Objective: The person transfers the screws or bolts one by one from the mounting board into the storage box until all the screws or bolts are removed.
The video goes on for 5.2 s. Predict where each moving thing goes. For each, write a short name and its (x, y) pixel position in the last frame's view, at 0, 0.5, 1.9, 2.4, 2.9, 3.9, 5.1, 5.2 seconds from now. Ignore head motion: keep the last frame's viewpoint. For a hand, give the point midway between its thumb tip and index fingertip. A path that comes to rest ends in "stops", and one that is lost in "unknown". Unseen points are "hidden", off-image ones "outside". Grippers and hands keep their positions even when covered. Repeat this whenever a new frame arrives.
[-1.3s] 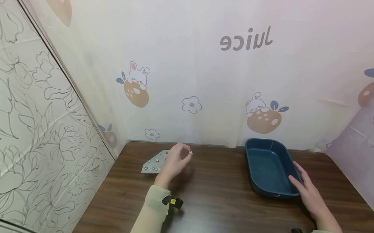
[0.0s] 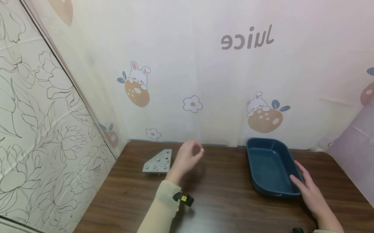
short silver bolt: (202, 150) (210, 150) (238, 153) (247, 155) (257, 159) (271, 174) (274, 169) (274, 169)
left hand: (208, 151) (216, 151) (244, 153) (253, 156) (262, 161) (277, 176) (276, 179) (276, 179)

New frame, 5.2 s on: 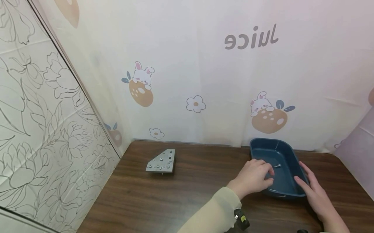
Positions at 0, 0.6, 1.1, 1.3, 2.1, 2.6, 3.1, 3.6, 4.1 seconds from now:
left hand: (280, 180) (279, 179) (277, 178) (276, 177) (273, 173) (266, 170) (259, 171) (248, 169) (230, 164)

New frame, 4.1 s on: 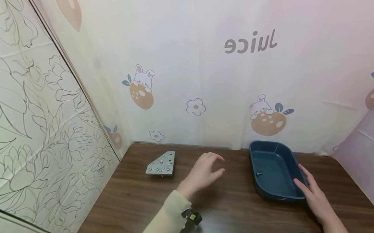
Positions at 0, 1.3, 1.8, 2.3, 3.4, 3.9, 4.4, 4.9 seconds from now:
left hand: (230, 166) (208, 160) (194, 156) (175, 156) (164, 159) (165, 161) stops

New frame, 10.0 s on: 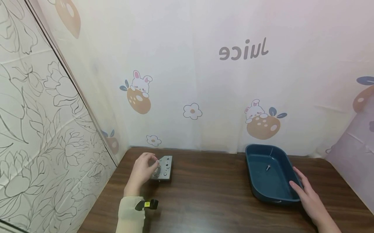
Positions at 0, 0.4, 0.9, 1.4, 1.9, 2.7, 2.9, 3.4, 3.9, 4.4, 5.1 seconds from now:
long silver bolt: (158, 162) (159, 160) (166, 160) (172, 160) (179, 160) (195, 155) (197, 154) (205, 152) (213, 152) (221, 153) (239, 158)
left hand: (162, 163) (164, 161) (171, 161) (176, 161) (184, 160) (200, 153) (202, 153) (210, 152) (218, 152) (227, 153) (247, 159)

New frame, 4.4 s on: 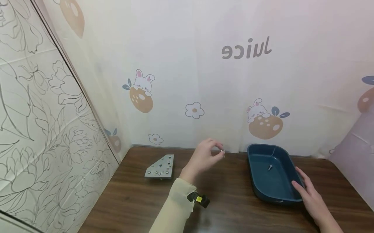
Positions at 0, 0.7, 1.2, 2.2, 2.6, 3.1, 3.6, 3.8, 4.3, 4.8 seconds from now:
long silver bolt: (223, 152) (241, 158) (249, 159) (265, 171) (267, 176) (268, 178) (269, 181) (273, 190) stops
left hand: (229, 152) (248, 158) (256, 160) (273, 173) (275, 178) (276, 181) stops

